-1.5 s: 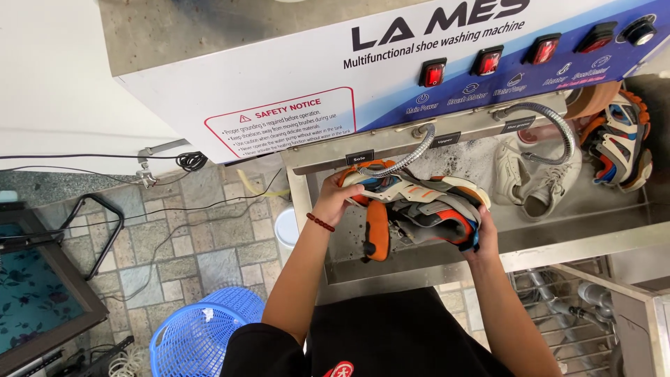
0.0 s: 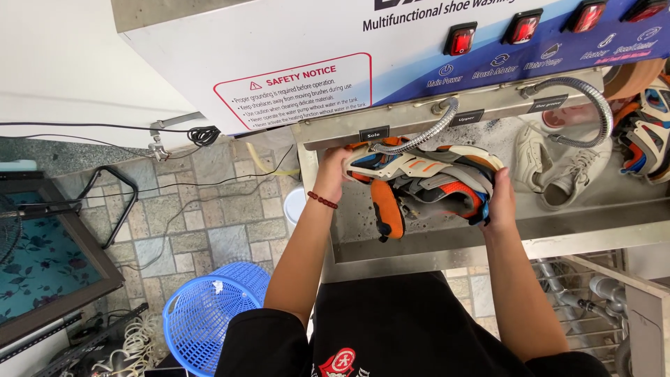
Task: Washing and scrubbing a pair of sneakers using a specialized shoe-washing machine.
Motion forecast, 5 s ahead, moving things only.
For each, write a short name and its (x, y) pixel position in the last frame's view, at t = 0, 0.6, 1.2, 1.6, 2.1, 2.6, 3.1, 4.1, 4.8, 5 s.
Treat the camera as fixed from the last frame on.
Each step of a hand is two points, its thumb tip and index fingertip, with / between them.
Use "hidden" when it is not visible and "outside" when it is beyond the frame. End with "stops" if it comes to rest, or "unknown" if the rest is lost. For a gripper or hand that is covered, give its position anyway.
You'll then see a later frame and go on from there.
orange, grey and blue chunky sneaker: (421, 184) (422, 177) (430, 177) (429, 177) (422, 173) (420, 169) (413, 167) (418, 166) (409, 166) (414, 166)
left hand: (348, 149)/(356, 148) (349, 144)/(360, 145) (362, 150)/(363, 148) (365, 147)/(367, 141) (358, 151)/(353, 143) (352, 152)/(350, 143) (347, 151)/(345, 148) (375, 153)/(373, 150) (364, 143)/(358, 132) (363, 146)/(360, 137)
right hand: (507, 167)/(481, 158) (496, 159)/(468, 152) (504, 165)/(473, 154) (504, 169)/(470, 158) (491, 165)/(471, 153) (488, 152)/(465, 144) (481, 149)/(462, 142) (492, 141)/(467, 132) (475, 141)/(458, 134) (481, 146)/(462, 136)

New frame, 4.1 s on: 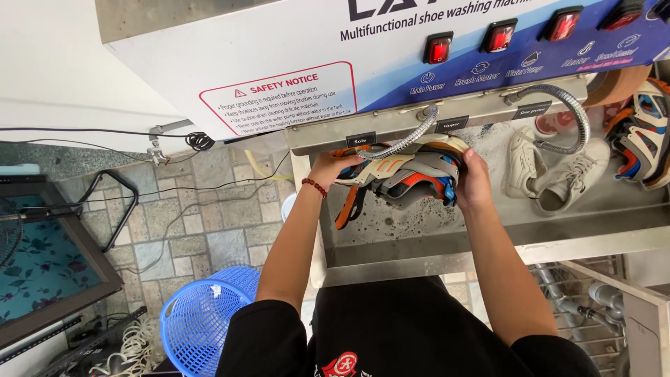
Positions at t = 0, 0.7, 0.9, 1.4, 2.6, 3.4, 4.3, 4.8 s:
orange, grey and blue chunky sneaker: (402, 174) (393, 174) (397, 173) (396, 192) (394, 180) (389, 182) (387, 208) (383, 183)
left hand: (360, 160)/(359, 158) (350, 150)/(345, 139) (348, 154)/(346, 145) (360, 181)/(362, 172) (356, 154)/(343, 131) (346, 134)/(340, 126) (360, 160)/(358, 156) (329, 141)/(341, 149)
right hand: (471, 150)/(449, 141) (455, 150)/(440, 143) (459, 155)/(443, 144) (466, 180)/(448, 162) (453, 164)/(445, 150) (437, 181)/(436, 168) (431, 216)/(417, 205) (424, 179)/(416, 173)

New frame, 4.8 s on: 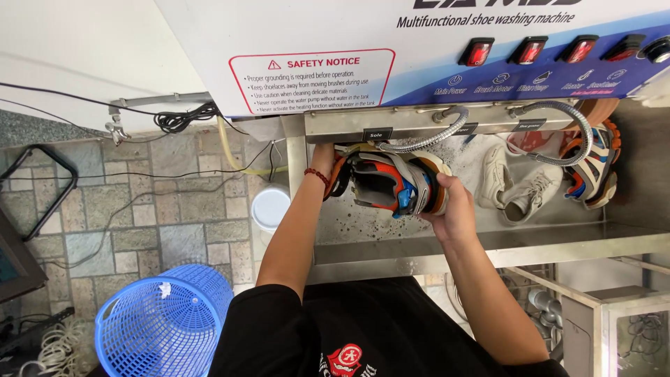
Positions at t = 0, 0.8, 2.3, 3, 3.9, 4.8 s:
orange, grey and blue chunky sneaker: (389, 182) (394, 192) (408, 201) (415, 205) (394, 195) (405, 200)
left hand: (333, 137)/(343, 146) (339, 139)/(343, 145) (349, 142)/(358, 142) (355, 148)/(354, 158) (338, 144)/(345, 143) (344, 149)/(352, 146)
right hand: (443, 179)/(431, 173) (442, 212)/(436, 192) (464, 227)/(454, 204) (475, 230)/(457, 208) (454, 217)/(434, 196) (464, 227)/(442, 205)

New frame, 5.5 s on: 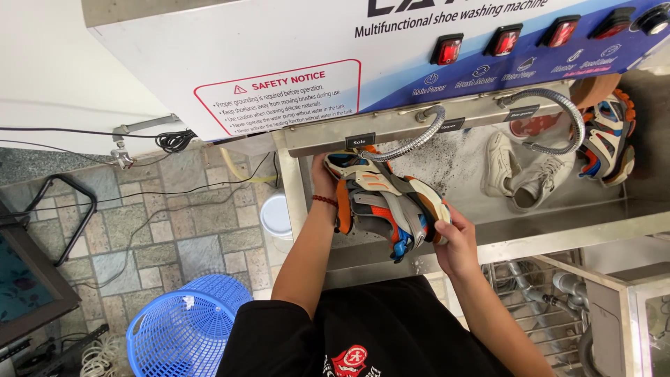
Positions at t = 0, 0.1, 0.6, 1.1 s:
orange, grey and blue chunky sneaker: (385, 201) (381, 200) (388, 206) (399, 210)
left hand: (324, 150)/(332, 145) (318, 152)/(329, 149) (318, 141)/(331, 139) (330, 163)/(346, 156)
right hand: (440, 221)/(432, 196) (435, 221)/(430, 194) (448, 236)/(440, 207) (467, 220)/(439, 206)

